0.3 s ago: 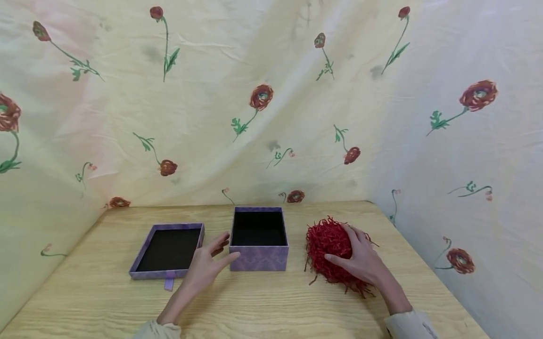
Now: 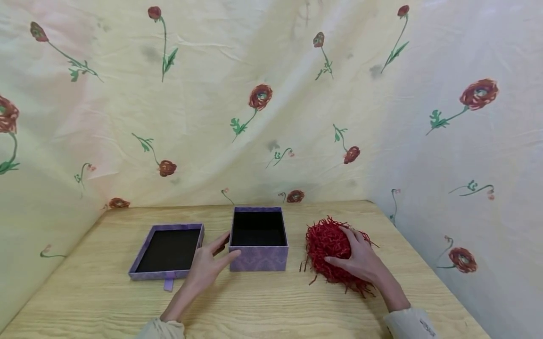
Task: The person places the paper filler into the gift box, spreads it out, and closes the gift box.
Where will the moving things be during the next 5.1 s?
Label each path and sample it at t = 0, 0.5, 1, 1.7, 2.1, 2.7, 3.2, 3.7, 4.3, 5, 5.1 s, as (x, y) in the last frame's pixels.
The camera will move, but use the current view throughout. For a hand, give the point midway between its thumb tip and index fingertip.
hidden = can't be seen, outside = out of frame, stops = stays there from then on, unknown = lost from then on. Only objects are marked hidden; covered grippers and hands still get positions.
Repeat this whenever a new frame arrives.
red shredded paper filler: (335, 250) (335, 250) (335, 250) (336, 250) (335, 247) (327, 236) (319, 228) (307, 222) (291, 217) (273, 215) (269, 215)
right hand: (341, 242) (342, 245) (345, 245) (351, 242) (352, 238) (345, 227) (337, 219) (324, 213) (309, 208) (288, 207) (285, 207)

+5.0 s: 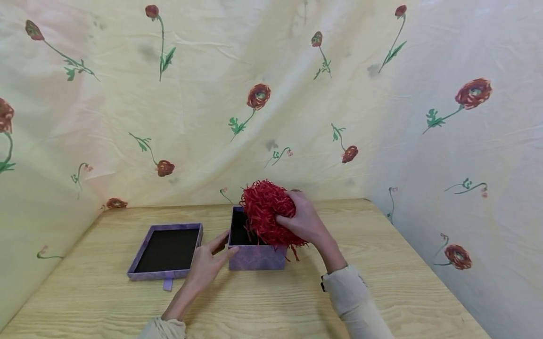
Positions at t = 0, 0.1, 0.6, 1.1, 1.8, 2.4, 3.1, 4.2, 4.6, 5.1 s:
red shredded paper filler: (271, 215) (268, 215) (259, 218) (254, 221) (253, 225) stops
right hand: (287, 206) (284, 206) (273, 208) (266, 212) (259, 222) (254, 229) (255, 225) (277, 234) (269, 229) (266, 236)

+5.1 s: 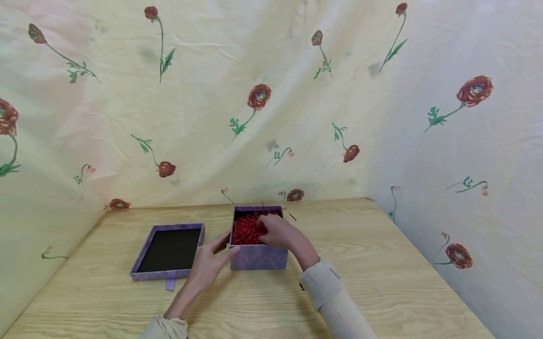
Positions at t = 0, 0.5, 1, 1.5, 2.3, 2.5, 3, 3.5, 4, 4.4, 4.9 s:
right hand: (267, 236) (267, 239) (272, 217) (299, 210) (290, 214) (286, 214) (271, 229) (271, 241) (268, 214) (262, 219) (261, 230)

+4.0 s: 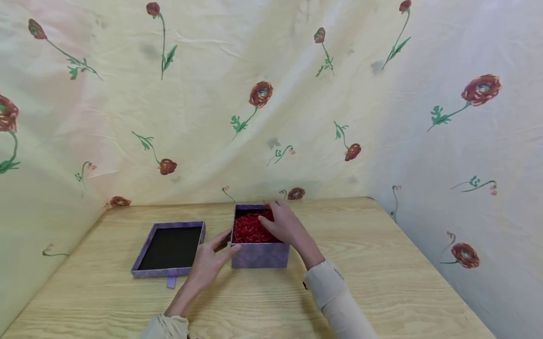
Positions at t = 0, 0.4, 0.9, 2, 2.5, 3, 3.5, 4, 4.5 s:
left hand: (245, 236) (245, 236) (245, 236) (245, 236) (245, 236) (243, 235) (214, 229) (179, 231) (165, 234)
right hand: (269, 212) (263, 217) (262, 228) (254, 230) (262, 215) (284, 198) (256, 209) (219, 230) (205, 249)

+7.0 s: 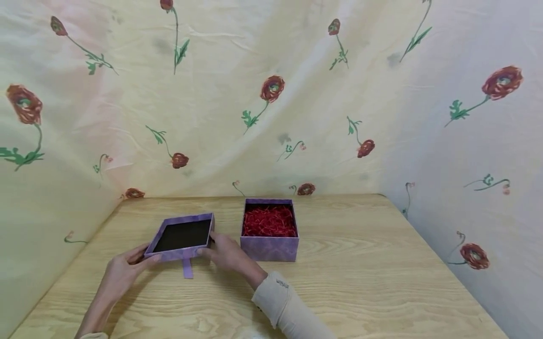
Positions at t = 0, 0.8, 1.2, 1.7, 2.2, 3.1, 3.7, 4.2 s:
purple gift box lid with ribbon: (182, 237) (179, 227) (180, 219) (195, 204) (220, 191) (256, 198) (266, 206) (270, 208)
left hand: (163, 249) (158, 230) (161, 218) (176, 205) (197, 193) (234, 175) (248, 177) (253, 180)
right hand: (211, 240) (212, 229) (215, 221) (234, 209) (264, 194) (299, 180) (303, 183) (305, 185)

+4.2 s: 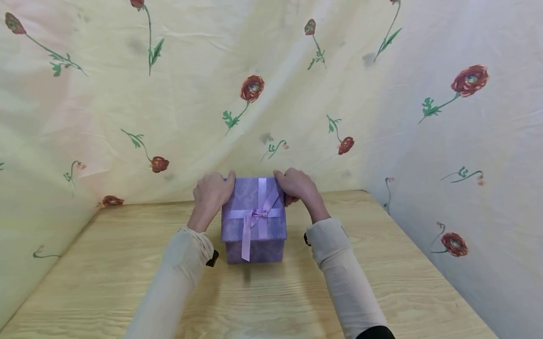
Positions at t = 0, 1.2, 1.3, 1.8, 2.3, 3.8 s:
purple gift box lid with ribbon: (254, 208) (255, 214) (255, 214) (254, 217) stops
left hand: (236, 181) (240, 188) (240, 189) (237, 188) (240, 198) (241, 204)
right hand: (288, 184) (286, 193) (285, 193) (283, 195) (284, 197) (284, 201)

